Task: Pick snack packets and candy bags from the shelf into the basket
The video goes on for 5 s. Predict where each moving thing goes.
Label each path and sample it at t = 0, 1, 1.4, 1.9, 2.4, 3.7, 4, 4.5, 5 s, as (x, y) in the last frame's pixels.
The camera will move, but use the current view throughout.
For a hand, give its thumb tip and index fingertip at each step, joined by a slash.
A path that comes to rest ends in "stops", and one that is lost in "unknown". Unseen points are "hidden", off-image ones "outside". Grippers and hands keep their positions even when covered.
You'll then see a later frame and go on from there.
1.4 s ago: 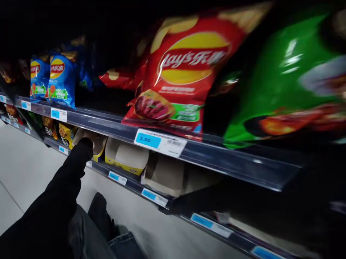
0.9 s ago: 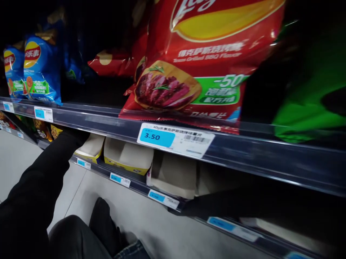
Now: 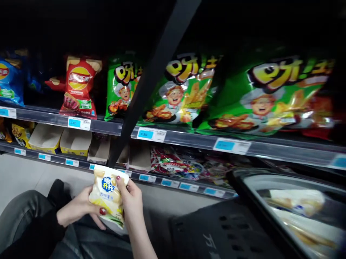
cream and yellow potato stick packet: (109, 194) (111, 196) (114, 213) (116, 214) (118, 219) (118, 205) (116, 212) (108, 210) (121, 214)
left hand: (107, 203)/(109, 185) (105, 213)/(104, 196) (106, 232)/(110, 219) (105, 228)/(114, 218) (104, 236)/(111, 215) (113, 228)/(113, 217) (111, 241)/(115, 222) (102, 213)/(109, 209) (117, 251)/(122, 243)
right hand: (116, 175)/(114, 177) (124, 179)/(125, 184) (119, 189)/(123, 197) (121, 188)/(125, 195) (131, 195)/(125, 186) (130, 186)/(132, 192) (128, 183)/(130, 188) (130, 191)/(128, 194) (126, 184)/(123, 181)

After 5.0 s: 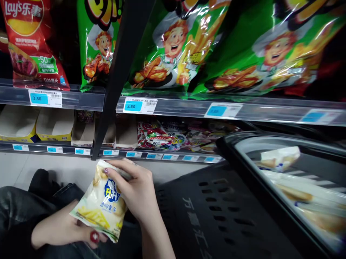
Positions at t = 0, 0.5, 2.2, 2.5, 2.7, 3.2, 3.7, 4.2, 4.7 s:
cream and yellow potato stick packet: (103, 201) (101, 193) hidden hidden hidden (112, 168) (93, 187) (86, 230) (102, 245)
cream and yellow potato stick packet: hidden hidden hidden hidden hidden (21, 122) (65, 185) (77, 188) (93, 195)
left hand: (100, 240)/(106, 228) (96, 215)/(108, 228) unknown
right hand: (108, 167)/(104, 165) (118, 165)/(122, 167) unknown

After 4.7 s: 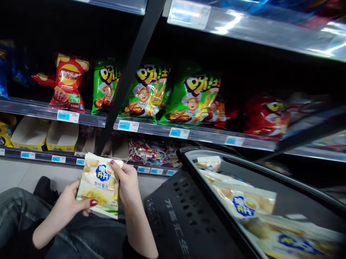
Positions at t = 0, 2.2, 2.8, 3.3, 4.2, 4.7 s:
cream and yellow potato stick packet: (108, 214) hidden (140, 217) (144, 223) hidden hidden
cream and yellow potato stick packet: (101, 182) (108, 200) (107, 199) (108, 203) (99, 203) (102, 198)
left hand: (98, 201)/(95, 191) (99, 220)/(95, 210) (94, 218)/(92, 216) (95, 218)/(92, 216) (95, 244)/(114, 237) (92, 212)/(97, 216)
right hand: (110, 162)/(109, 166) (162, 172)/(129, 185) (137, 172)/(149, 197) (144, 182)/(148, 206) (120, 171)/(120, 183) (121, 166)/(124, 179)

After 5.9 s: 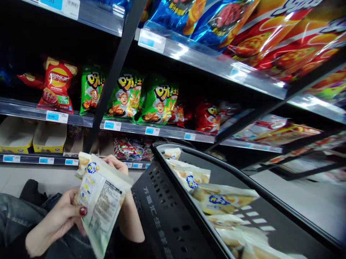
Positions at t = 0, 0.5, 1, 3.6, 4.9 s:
cream and yellow potato stick packet: (83, 164) hidden hidden (82, 173) (79, 172)
cream and yellow potato stick packet: (102, 201) (93, 183) (77, 177) hidden (71, 190)
left hand: (89, 211)/(90, 196) (89, 196)/(83, 184) (82, 192)/(71, 163) unknown
right hand: (107, 159)/(101, 166) (116, 159)/(118, 175) (87, 166)/(82, 180) (83, 166)/(82, 167) (83, 165)/(80, 162)

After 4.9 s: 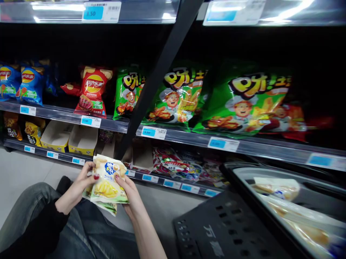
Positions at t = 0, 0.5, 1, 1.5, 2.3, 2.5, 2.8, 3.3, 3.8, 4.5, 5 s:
cream and yellow potato stick packet: (109, 181) (112, 174) (117, 180) (123, 185) (124, 187) (124, 187) (125, 187) (124, 190) (124, 196) (125, 199) (125, 188)
cream and yellow potato stick packet: (100, 199) (103, 197) (111, 205) (117, 225) (114, 226) (114, 226) (114, 227) (112, 222) (105, 174) (118, 236) (118, 223)
left hand: (97, 172)/(96, 165) (105, 190)/(106, 169) (113, 196)/(112, 182) (118, 207)/(121, 201) (116, 205)/(119, 201) (116, 208)/(119, 202) (116, 209)/(119, 202) (115, 206)/(115, 200) (107, 190)/(110, 188) (121, 220)/(124, 198) (118, 203)/(119, 196)
right hand: (114, 175)/(110, 169) (117, 174)/(114, 166) (129, 173)/(126, 170) (136, 170)/(134, 172) (140, 179)/(139, 180) (140, 178)/(140, 178) (141, 177)/(140, 179) (139, 182)/(135, 174) (149, 206)/(136, 201) (132, 174)/(129, 176) (147, 180)/(143, 177)

